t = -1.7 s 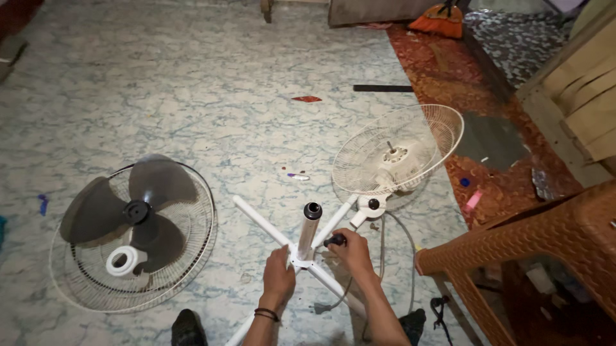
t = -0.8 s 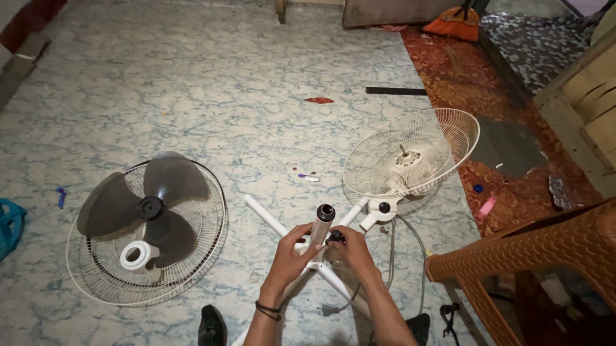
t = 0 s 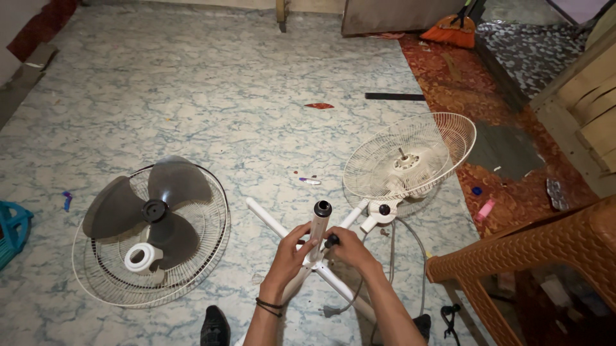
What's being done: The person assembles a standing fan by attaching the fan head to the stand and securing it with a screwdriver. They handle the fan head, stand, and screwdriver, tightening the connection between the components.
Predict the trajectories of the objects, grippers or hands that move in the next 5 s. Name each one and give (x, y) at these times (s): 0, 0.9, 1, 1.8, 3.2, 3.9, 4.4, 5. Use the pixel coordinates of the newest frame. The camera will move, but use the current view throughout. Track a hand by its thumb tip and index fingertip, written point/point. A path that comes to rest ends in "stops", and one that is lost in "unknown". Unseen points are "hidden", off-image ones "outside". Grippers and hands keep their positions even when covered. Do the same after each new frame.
right hand: (334, 247)/(327, 236) (327, 242)/(325, 231) (327, 242)/(328, 234) (326, 238)/(331, 236) (326, 246)/(332, 236) (328, 236)/(335, 235) stops

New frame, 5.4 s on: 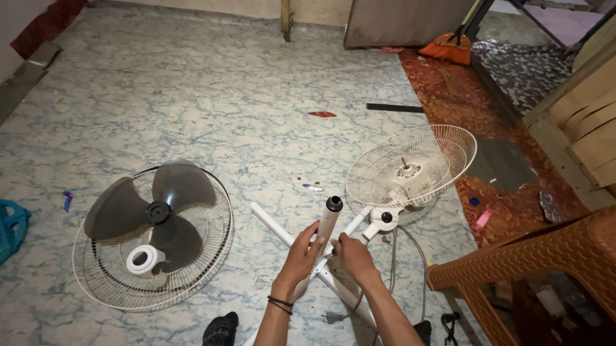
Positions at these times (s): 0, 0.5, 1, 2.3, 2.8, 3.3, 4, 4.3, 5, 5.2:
black-handled screwdriver: (335, 250) (338, 248) (336, 249) (338, 248) (338, 246) (341, 250) (378, 246) (422, 240) (516, 254) (536, 262)
white fan stand pole: (325, 229) (325, 230) (325, 231) (325, 230) (325, 230) (325, 231) (324, 232) (333, 240) stops
small metal screw: hidden hidden hidden hidden hidden hidden (344, 243) (384, 221) (500, 214) (544, 227)
left hand: (322, 239)/(320, 222) (322, 238)/(319, 221) (321, 238)/(318, 221) (321, 239)/(318, 222) (321, 240)/(319, 222) (321, 240)/(319, 222) (324, 240)/(315, 214) (333, 237)/(323, 222) (531, 228)/(530, 210) (587, 233)/(586, 228)
right hand: (334, 244)/(340, 244) (336, 250)/(339, 240) (335, 244)/(339, 243) (337, 247)/(339, 242) (337, 250)/(335, 243) (341, 250)/(342, 246) (394, 240)/(390, 240) (446, 244)/(441, 239) (550, 277)/(546, 268) (567, 289)/(562, 281)

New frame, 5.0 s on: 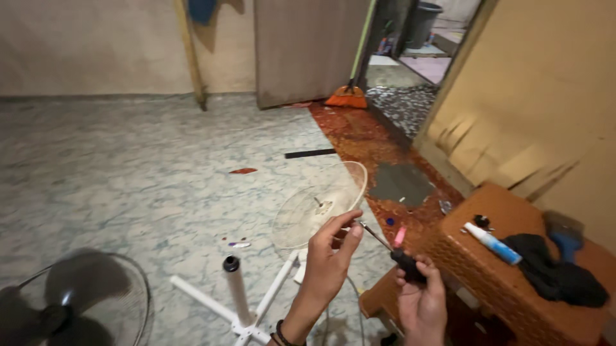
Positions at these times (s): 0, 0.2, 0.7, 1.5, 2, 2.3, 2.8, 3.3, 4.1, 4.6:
black-handled screwdriver: (397, 255) (413, 257) (478, 275) (492, 281) (450, 262) (372, 261) (305, 263) (291, 271) (301, 273) (308, 272)
white fan stand pole: (238, 294) (238, 294) (238, 294) (238, 294) (238, 294) (238, 294) (238, 294) (231, 292) (200, 277) (189, 297)
small metal screw: (362, 223) (395, 226) (463, 231) hidden hidden hidden hidden hidden hidden hidden
left hand: (360, 228)/(362, 214) (397, 221)/(401, 218) (467, 218)/(466, 209) (499, 245)/(494, 238) (446, 248)/(449, 237) (369, 259)/(371, 242) (251, 275)/(218, 254) (239, 259)/(238, 246) (154, 242)/(167, 232) (50, 316)/(70, 300)
right hand: (423, 267)/(419, 260) (438, 274)/(434, 267) (502, 299)/(497, 294) (517, 308)/(509, 302) (469, 282)/(466, 274) (373, 275)/(370, 251) (297, 271)/(295, 263) (283, 277)/(282, 268) (292, 275)/(294, 270) (300, 274)/(300, 272)

